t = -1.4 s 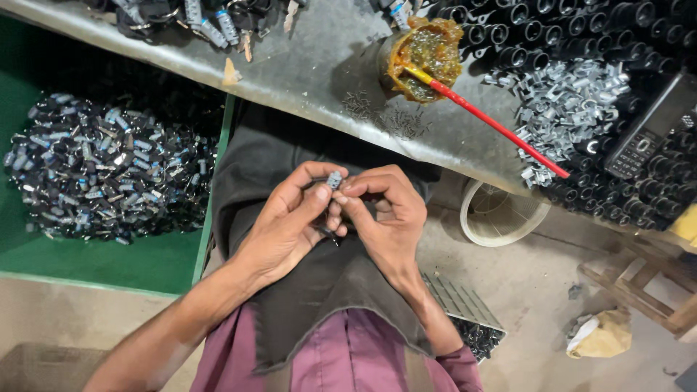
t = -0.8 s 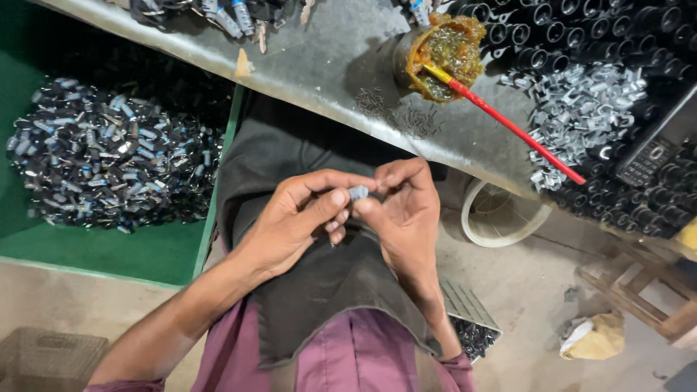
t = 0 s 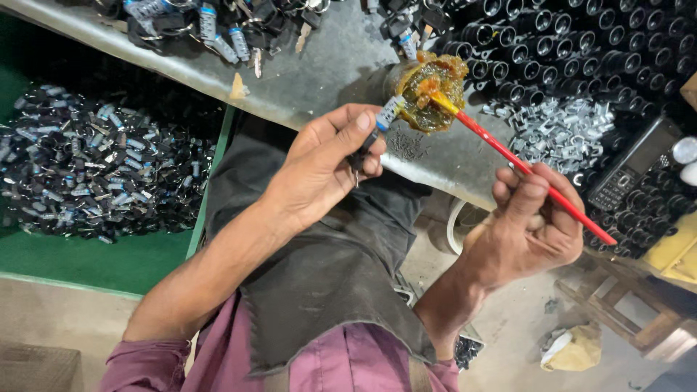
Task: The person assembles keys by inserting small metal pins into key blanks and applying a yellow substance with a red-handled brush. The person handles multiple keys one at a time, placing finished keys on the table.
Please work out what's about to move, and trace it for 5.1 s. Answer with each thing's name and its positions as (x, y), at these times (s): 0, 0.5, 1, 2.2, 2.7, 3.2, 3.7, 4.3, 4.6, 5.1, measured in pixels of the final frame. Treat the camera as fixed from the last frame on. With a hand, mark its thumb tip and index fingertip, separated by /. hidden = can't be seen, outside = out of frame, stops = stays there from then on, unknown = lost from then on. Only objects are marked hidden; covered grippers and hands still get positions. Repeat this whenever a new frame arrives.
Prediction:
red-handled brush: (521, 166) (481, 150) (481, 150) (481, 150) (481, 150) (481, 150) (504, 160) (481, 155) stops
key with grey-blue lock cylinder: hidden hidden (353, 28) (310, 160) (329, 173) (342, 172) (376, 117) (299, 172) hidden hidden
key with grey-blue lock cylinder: (404, 38) (404, 38) (404, 38) (404, 38) (404, 38) (404, 38) (404, 38) (404, 38) (404, 38) (361, 50)
left hand: (365, 113)/(383, 115) (326, 63)/(323, 39) (365, 33)/outside (306, 170)/(321, 138) (317, 176)/(337, 167) (325, 176)/(342, 161) (364, 109)/(380, 106) (294, 161)/(319, 148) (215, 134)/(206, 123) (360, 26)/(382, 3)
right hand: (541, 176)/(544, 167) (419, 188)/(403, 179) (341, 135)/(350, 107) (360, 173)/(368, 173) (335, 182)/(347, 175) (463, 174)/(466, 152) (520, 165)/(516, 155) (426, 179)/(417, 171) (343, 144)/(352, 115) (326, 142)/(329, 138)

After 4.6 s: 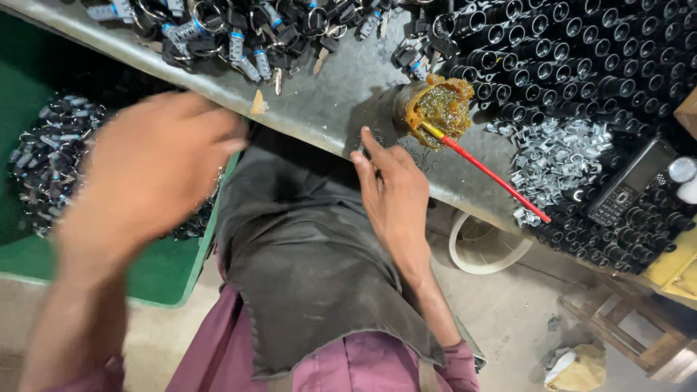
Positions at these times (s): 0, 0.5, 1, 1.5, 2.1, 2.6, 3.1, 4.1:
red-handled brush: (486, 171) (486, 171) (486, 171) (486, 171) (486, 171) (486, 171) (486, 171) (525, 181)
key with grey-blue lock cylinder: (414, 62) (376, 73) (330, 85) (317, 171) (340, 189) (347, 189) (350, 195) (377, 163)
left hand: (239, 146)/(231, 136) (375, 52)/(396, 32) (332, 99)/(319, 82) (309, 177)/(318, 162) (332, 189)/(346, 182) (337, 188)/(356, 182) (339, 194)/(356, 192) (358, 162)/(372, 153)
right hand: (354, 157)/(363, 131) (338, 155)/(341, 152) (349, 166)/(357, 135) (343, 174)/(348, 164) (355, 195)/(364, 188) (357, 196)/(370, 192) (354, 202)/(374, 189) (517, 169)/(521, 160)

